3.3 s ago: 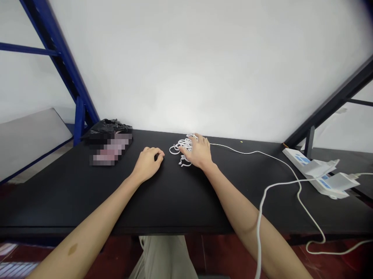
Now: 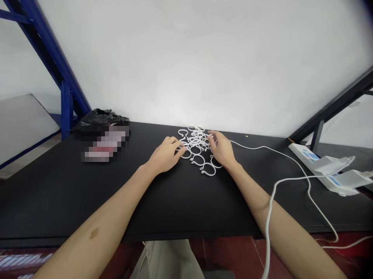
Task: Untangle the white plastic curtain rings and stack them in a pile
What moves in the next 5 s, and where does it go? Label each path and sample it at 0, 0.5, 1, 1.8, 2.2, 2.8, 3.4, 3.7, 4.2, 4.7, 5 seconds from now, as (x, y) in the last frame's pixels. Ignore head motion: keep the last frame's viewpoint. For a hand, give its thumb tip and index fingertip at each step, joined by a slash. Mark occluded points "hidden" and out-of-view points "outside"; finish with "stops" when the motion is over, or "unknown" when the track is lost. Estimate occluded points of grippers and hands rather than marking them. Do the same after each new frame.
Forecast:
white plastic curtain ring: hidden hidden hidden hidden hidden hidden (190, 144) (189, 145) (187, 147) (154, 140) (148, 139)
left hand: (185, 148)/(185, 150) (179, 140)/(177, 145) (182, 149)/(180, 148) (179, 147)/(179, 149) (179, 144)/(179, 145) (182, 154)/(181, 157) (186, 149)/(187, 144) (186, 153)/(188, 138) (189, 154)/(189, 143) (159, 139)/(153, 129) (181, 149)/(182, 151)
right hand: (209, 137)/(208, 133) (192, 130)/(195, 126) (190, 134)/(193, 133) (202, 140)/(201, 136) (200, 145)/(200, 135) (194, 148)/(193, 142) (192, 147)/(187, 144) (193, 148)/(186, 145) (194, 146)/(190, 146) (186, 157)/(184, 154) (186, 159)/(185, 160)

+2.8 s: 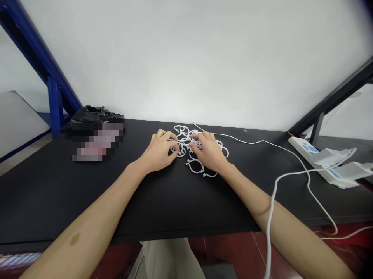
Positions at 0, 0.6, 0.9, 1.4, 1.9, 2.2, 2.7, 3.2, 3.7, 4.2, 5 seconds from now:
tangled bunch of white curtain rings: (189, 139) (198, 139) stops
white plastic curtain ring: hidden (183, 138) (182, 140) (180, 142) (147, 136) (137, 135) stops
white plastic curtain ring: hidden hidden hidden hidden (169, 143) (175, 147) (182, 143) (180, 141) (179, 141) (163, 141) (140, 140)
left hand: (178, 151)/(177, 154) (182, 145)/(183, 139) (182, 149)/(184, 134) (185, 150)/(185, 139) (154, 136)/(148, 125) (177, 145)/(179, 147) (183, 148)/(183, 153) (171, 144)/(182, 146) (185, 146)/(185, 135) (152, 138)/(147, 128) (178, 141)/(182, 140)
right hand: (191, 144)/(190, 137) (189, 143)/(183, 140) (190, 144)/(182, 141) (190, 141)/(186, 141) (182, 154)/(180, 151) (182, 155)/(182, 157) (196, 144)/(185, 135) (188, 142)/(185, 138) (189, 141)/(184, 139) (181, 153)/(171, 151) (185, 142)/(181, 138)

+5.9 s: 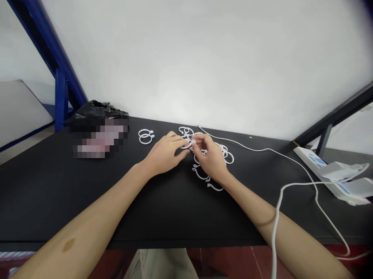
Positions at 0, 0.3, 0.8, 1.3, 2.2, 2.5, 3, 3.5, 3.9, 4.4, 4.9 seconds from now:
white plastic curtain ring: (187, 146) (188, 148) (186, 144) (184, 149) (152, 145) stops
white plastic curtain ring: (202, 172) (202, 172) (202, 172) (202, 172) (197, 156) (195, 153) (190, 152) (170, 140) (160, 139) stops
white plastic curtain ring: hidden hidden hidden hidden hidden hidden hidden (200, 159) (199, 156) (199, 153) (188, 143)
left hand: (188, 150)/(190, 149) (190, 151)/(191, 150) (188, 148)/(187, 146) (188, 152)/(189, 143) (184, 155)/(192, 138) (191, 158)/(196, 149) (193, 160)/(190, 154) (174, 142)/(171, 133) (161, 144)/(160, 138) (181, 152)/(187, 144) (190, 151)/(193, 140)
right hand: (194, 144)/(192, 139) (196, 144)/(191, 141) (195, 143)/(190, 141) (192, 145)/(186, 141) (191, 151)/(191, 148) (192, 147)/(192, 147) (189, 147)/(191, 153) (201, 137)/(200, 141) (195, 155)/(198, 152) (196, 150)/(195, 151) (196, 143)/(192, 141)

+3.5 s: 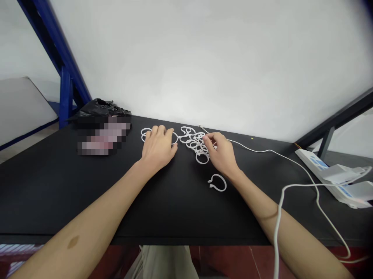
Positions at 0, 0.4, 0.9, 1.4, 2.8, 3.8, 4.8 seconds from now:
white plastic curtain ring: (173, 139) (163, 138) (162, 139) (162, 139) hidden hidden hidden
white plastic curtain ring: (202, 158) (202, 155) (201, 153) (192, 142) (183, 142) hidden hidden
white plastic curtain ring: hidden hidden hidden hidden hidden (190, 143) (163, 133)
left hand: (176, 141)/(174, 132) (164, 142)/(163, 136) (183, 151)/(189, 143) (193, 151)/(196, 140) (188, 144)/(187, 134) (187, 147)/(188, 149) (171, 137)/(170, 122)
right hand: (204, 137)/(203, 141) (198, 154)/(200, 151) (198, 150)/(197, 150) (199, 143)/(195, 140) (198, 141)/(196, 139) (193, 145)/(191, 142) (191, 152)/(190, 151)

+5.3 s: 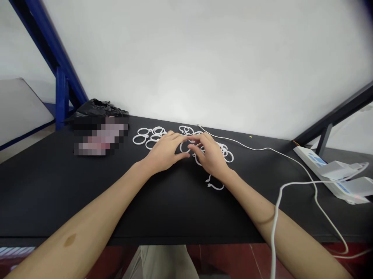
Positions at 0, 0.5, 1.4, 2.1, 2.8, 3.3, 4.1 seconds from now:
white plastic curtain ring: (186, 147) (187, 150) (159, 128) (156, 131) hidden hidden hidden
white plastic curtain ring: hidden hidden (200, 158) (195, 147) (192, 151) (155, 133) hidden
left hand: (189, 153)/(191, 140) (193, 157)/(191, 146) (163, 130)/(159, 122) (199, 157)/(198, 143) (196, 157)/(194, 148) (159, 134)/(154, 128) (190, 140)/(188, 147)
right hand: (190, 145)/(187, 140) (194, 142)/(192, 146) (189, 151)/(198, 152) (194, 139)/(193, 142) (194, 141)/(194, 148) (194, 148)/(198, 142) (192, 142)/(193, 135)

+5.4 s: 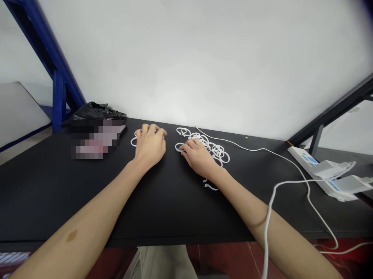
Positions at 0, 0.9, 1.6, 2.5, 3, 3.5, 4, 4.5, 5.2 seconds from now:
white plastic curtain ring: (181, 147) (184, 150) (179, 144) (163, 138) hidden hidden hidden hidden hidden
white plastic curtain ring: (212, 183) (212, 183) (212, 183) (193, 164) (186, 151) (186, 151) (169, 140) (161, 140) hidden
left hand: (162, 138)/(166, 136) (185, 158)/(189, 141) (181, 149)/(183, 139) (169, 141)/(173, 132) (194, 156)/(191, 151) (195, 153)/(191, 149) (174, 142)/(169, 135) (160, 144)/(157, 137) (189, 152)/(190, 146)
right hand: (183, 152)/(180, 150) (187, 145)/(186, 144) (188, 144)/(188, 142) (189, 168)/(182, 164) (192, 145)/(191, 141) (193, 144)/(191, 146) (195, 143)/(196, 138) (198, 154)/(201, 149) (198, 140)/(195, 139)

